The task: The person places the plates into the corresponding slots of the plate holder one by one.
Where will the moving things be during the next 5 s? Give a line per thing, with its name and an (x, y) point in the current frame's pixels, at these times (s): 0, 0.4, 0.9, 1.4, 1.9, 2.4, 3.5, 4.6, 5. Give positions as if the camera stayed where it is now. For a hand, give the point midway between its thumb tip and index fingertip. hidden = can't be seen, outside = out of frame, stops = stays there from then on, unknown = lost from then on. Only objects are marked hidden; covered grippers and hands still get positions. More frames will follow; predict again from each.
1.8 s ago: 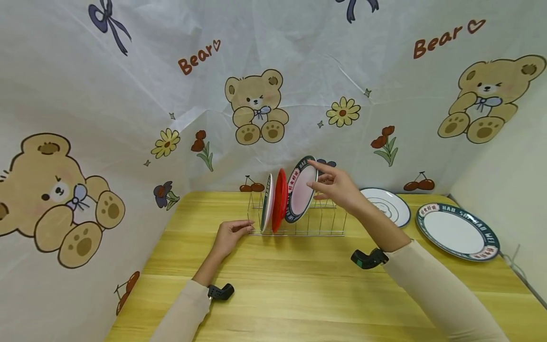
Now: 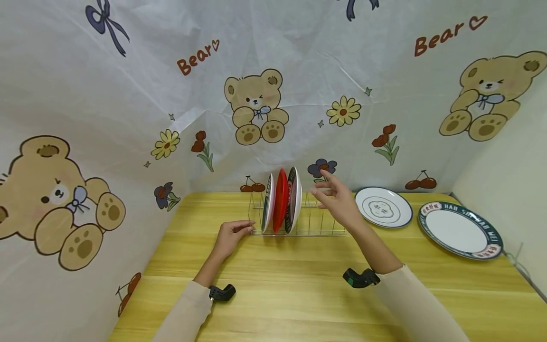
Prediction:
small white plate with thin blue rim: (383, 207) (383, 207) (383, 207) (383, 207) (382, 207) (380, 208) (371, 212) (369, 203) (375, 195)
right hand: (320, 179) (365, 178) (407, 198) (415, 216) (410, 219) (409, 221) (396, 216) (396, 197) (403, 189)

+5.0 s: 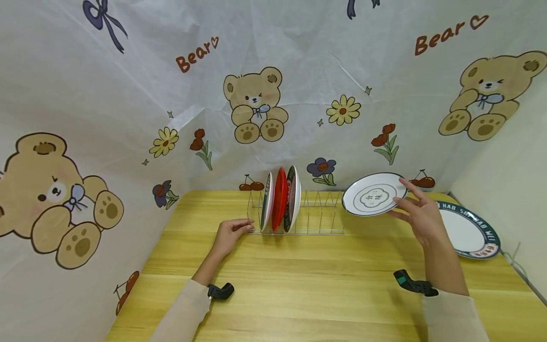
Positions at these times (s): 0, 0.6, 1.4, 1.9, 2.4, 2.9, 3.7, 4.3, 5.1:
small white plate with thin blue rim: (374, 195) (381, 187) (360, 188) (343, 194) (331, 190) (322, 191) (310, 200) (306, 203) (305, 201)
right hand: (403, 188) (413, 181) (395, 180) (374, 182) (354, 175) (339, 172) (317, 181) (312, 183) (318, 182)

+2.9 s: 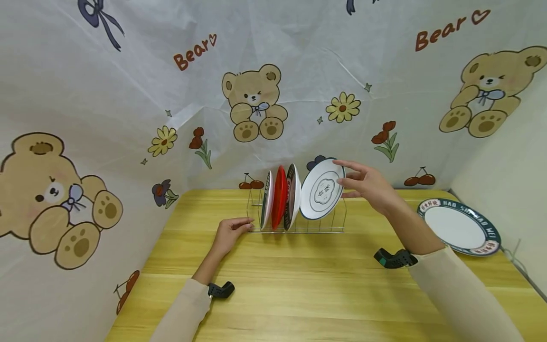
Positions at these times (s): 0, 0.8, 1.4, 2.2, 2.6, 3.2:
small white plate with thin blue rim: (322, 189) (309, 198) (306, 201) stops
right hand: (339, 170) (316, 179) (312, 181) (318, 181) (345, 178) (394, 183)

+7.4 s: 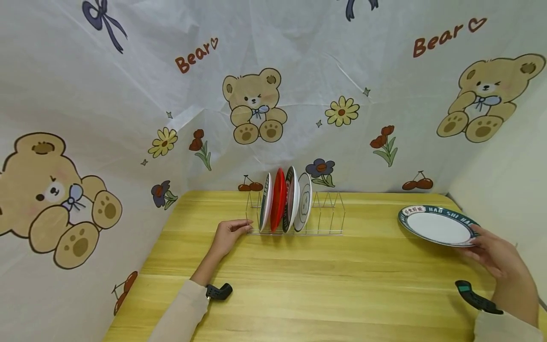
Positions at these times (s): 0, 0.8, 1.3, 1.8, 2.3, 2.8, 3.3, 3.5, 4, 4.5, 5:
white plate with green lettered rim: (439, 226) (426, 217) (420, 205) (410, 198) (392, 197) (376, 198) (354, 196) (346, 195) (334, 194) (328, 193) (323, 193)
right hand: (476, 229) (461, 211) (459, 199) (450, 193) (431, 190) (413, 189) (386, 183) (374, 179) (353, 176) (340, 175) (329, 174)

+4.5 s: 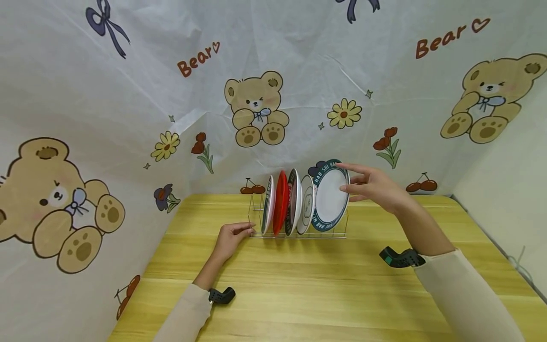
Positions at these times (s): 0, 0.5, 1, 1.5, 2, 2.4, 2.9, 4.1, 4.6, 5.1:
white plate with green lettered rim: (331, 196) (326, 196) (321, 203) (320, 204) (319, 203) (320, 202) (320, 202) (327, 197) stops
red plate: (280, 202) (280, 202) (280, 202) (280, 202) (280, 202) (280, 202) (280, 202) (289, 208) stops
green-rimmed plate with red ring: (268, 204) (268, 204) (268, 204) (268, 204) (268, 204) (268, 204) (268, 204) (275, 215) stops
left hand: (256, 228) (257, 228) (257, 228) (257, 229) (257, 228) (256, 225) (253, 222) (264, 239) (243, 214) (255, 221)
right hand: (343, 177) (331, 176) (325, 181) (325, 178) (330, 180) (354, 187) (356, 203) (352, 192) (353, 200) (343, 208)

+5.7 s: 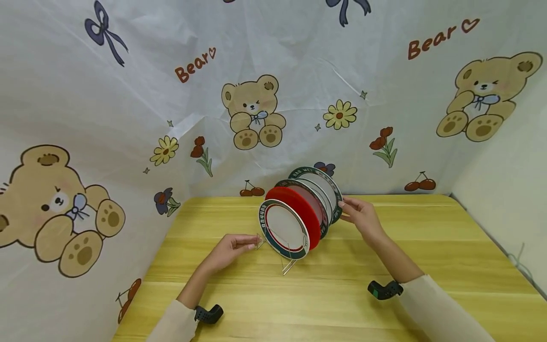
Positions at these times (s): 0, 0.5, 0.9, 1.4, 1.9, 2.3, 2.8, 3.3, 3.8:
small white plate with thin blue rim: (318, 195) (313, 186) (314, 186) (314, 186) (311, 186) (307, 184) (306, 184) (307, 184) hidden
white plate with green lettered rim: (320, 187) (312, 180) (312, 179) (312, 179) (311, 179) (307, 178) (306, 177) (306, 177) hidden
green-rimmed plate with red ring: (285, 229) (295, 235) (296, 235) (296, 235) (299, 235) (304, 237) (304, 236) (306, 237) hidden
wire plate rack: (292, 251) (295, 258) (294, 259) (294, 259) (296, 258) (302, 260) (303, 260) (306, 260) hidden
left hand: (260, 243) (270, 258) (251, 220) (256, 205) (271, 212) (273, 218) (270, 226) (272, 229) unknown
right hand: (343, 200) (343, 193) (354, 192) (352, 215) (346, 215) (348, 210) (349, 221) (349, 220) unknown

